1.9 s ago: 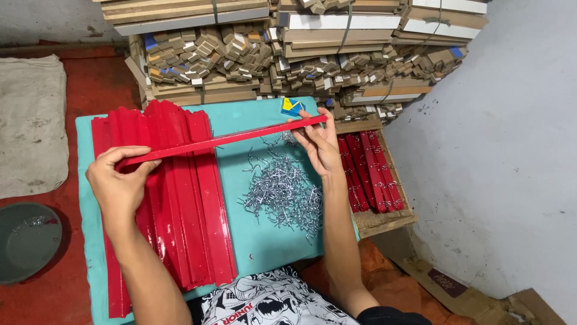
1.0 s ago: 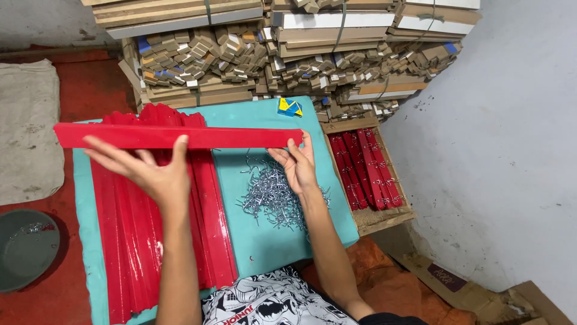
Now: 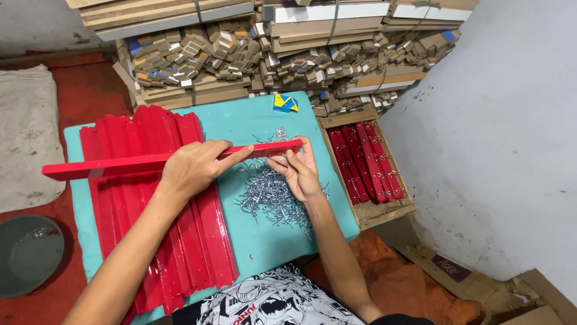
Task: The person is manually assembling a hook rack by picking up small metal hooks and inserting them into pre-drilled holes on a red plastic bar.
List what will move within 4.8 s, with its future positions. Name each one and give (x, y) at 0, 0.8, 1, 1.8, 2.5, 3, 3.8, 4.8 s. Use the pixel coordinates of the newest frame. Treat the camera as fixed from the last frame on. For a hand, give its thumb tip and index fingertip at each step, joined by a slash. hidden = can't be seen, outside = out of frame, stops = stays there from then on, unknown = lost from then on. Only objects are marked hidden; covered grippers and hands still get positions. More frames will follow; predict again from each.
long red bar: (177, 161) (157, 164) (156, 163) (158, 165) (151, 167) (149, 168) (157, 172) (156, 166)
left hand: (229, 155)/(244, 149) (215, 152)/(221, 139) (214, 152)/(220, 139) (221, 159)/(226, 145) (221, 156)/(224, 147) (222, 155)/(225, 147) (227, 161)/(225, 156) (223, 153)/(221, 147)
right hand: (288, 152)/(295, 141) (286, 140)/(283, 134) (286, 139)/(283, 136) (283, 131)/(281, 125) (250, 135)/(245, 138) (247, 138)/(246, 144) (245, 149)/(245, 153) (240, 140)/(240, 142)

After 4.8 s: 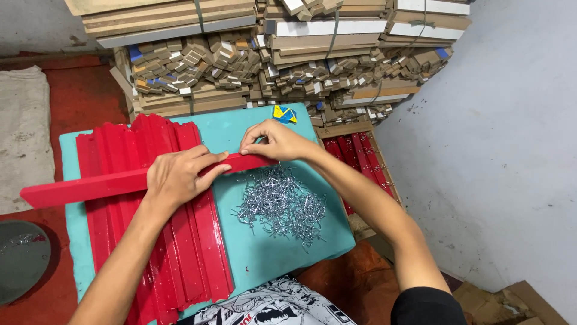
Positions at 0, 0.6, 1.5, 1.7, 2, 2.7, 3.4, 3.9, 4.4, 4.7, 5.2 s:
long red bar: (157, 177) (156, 175) (153, 176) (154, 176) (161, 176) (157, 176) (162, 176) (163, 178) (170, 179) (167, 179) (160, 179)
right hand: (242, 152)/(242, 154) (243, 147)/(240, 153) (244, 156)/(248, 159) (246, 156)/(249, 159) (253, 151)/(242, 152) (245, 152)/(248, 152) (249, 157)/(244, 156) (240, 152)/(241, 154) (252, 157)/(243, 159) (248, 157)/(243, 157) (241, 152)/(239, 156)

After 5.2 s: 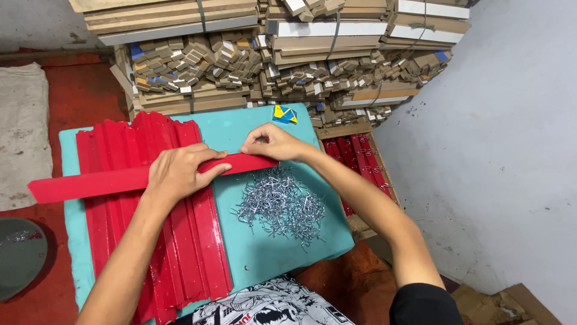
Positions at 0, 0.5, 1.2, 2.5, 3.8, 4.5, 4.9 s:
long red bar: (160, 176) (168, 176) (165, 175) (159, 177) (162, 179) (174, 181) (160, 181)
small metal hook: (243, 152) (247, 157) (244, 156) (247, 151) (242, 159) (246, 164) (245, 157)
left hand: (226, 166)/(221, 159) (232, 171)/(228, 163) (230, 170)/(226, 162) (231, 167)/(225, 160) (232, 176)/(228, 169) (230, 181)/(229, 173) (232, 173)/(228, 165)
right hand: (242, 151)/(240, 154) (250, 155)/(250, 156) (248, 155)/(243, 159) (250, 155)/(258, 153) (244, 161)/(259, 161) (253, 168)/(249, 170) (248, 157)/(259, 158)

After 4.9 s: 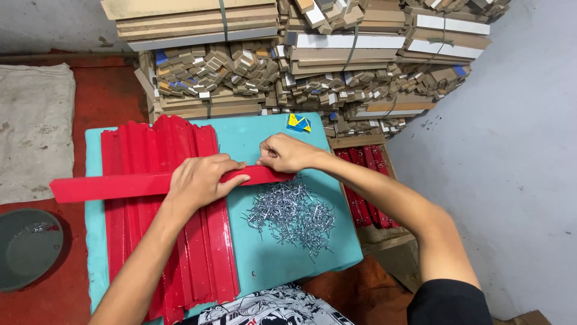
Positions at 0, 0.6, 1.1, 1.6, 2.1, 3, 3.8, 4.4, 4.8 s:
small metal hook: hidden hidden hidden hidden hidden (275, 146) (260, 163) stops
left hand: (245, 178)/(242, 169) (235, 175)/(230, 166) (232, 173)/(227, 165) (227, 174)/(224, 165) (225, 172)/(222, 163) (228, 175)/(225, 166) (233, 182)/(231, 173) (234, 178)/(229, 169) (244, 182)/(238, 175)
right hand: (261, 163)/(272, 164) (294, 146)/(292, 152) (294, 176)/(292, 175) (290, 172)/(289, 170) (276, 163)/(275, 161) (274, 149)/(272, 143) (263, 163)/(257, 163) (271, 168)/(259, 167) (245, 171)/(242, 173)

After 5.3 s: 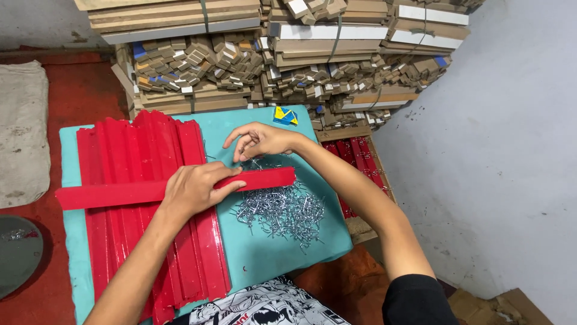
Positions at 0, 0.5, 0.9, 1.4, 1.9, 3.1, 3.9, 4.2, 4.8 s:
long red bar: (180, 189) (177, 188) (184, 192) (180, 191) (182, 186) (184, 192) (184, 192) (176, 188) (193, 193)
small metal hook: (246, 163) (262, 158) (242, 168) (257, 155) (261, 149) (244, 170) (244, 162) (255, 152) (244, 170)
left hand: (241, 184)/(239, 175) (232, 175)/(229, 168) (241, 183)/(238, 176) (233, 180)/(231, 172) (235, 174)/(232, 166) (238, 184)/(229, 176) (238, 185)/(218, 180) (226, 178)/(206, 172) (246, 187)/(228, 181)
right hand: (239, 161)/(224, 147) (270, 169)/(264, 156) (239, 178)/(235, 165) (257, 149)/(261, 144) (273, 149)/(264, 143) (242, 184)/(240, 167) (236, 157)/(223, 156) (265, 145)/(257, 139) (238, 181)/(238, 170)

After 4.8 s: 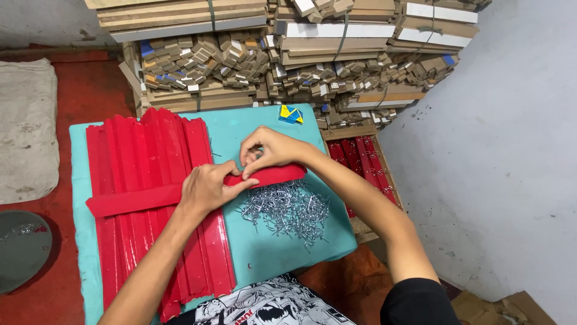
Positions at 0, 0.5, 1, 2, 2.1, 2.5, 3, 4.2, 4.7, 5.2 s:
long red bar: (199, 190) (182, 188) (183, 187) (189, 189) (187, 188) (183, 187) (188, 186) (275, 173) (260, 185) (257, 187)
small metal hook: (250, 168) (254, 154) (260, 160) (248, 163) (248, 159) (247, 156) hidden hidden hidden hidden
left hand: (252, 185)/(234, 179) (229, 178)/(209, 174) (236, 175)/(215, 171) (243, 183)/(225, 176) (240, 182)/(222, 175) (234, 176)/(215, 170) (238, 177)/(220, 171) (219, 187)/(214, 171) (210, 197)/(202, 183) (210, 199)/(201, 185)
right hand: (244, 179)/(243, 168) (260, 151)/(259, 135) (268, 175)/(264, 167) (242, 168)/(238, 151) (250, 151)/(250, 132) (288, 156)/(292, 149) (289, 182)/(288, 157) (355, 162)/(352, 156) (333, 150)/(329, 148) (278, 144)/(276, 144)

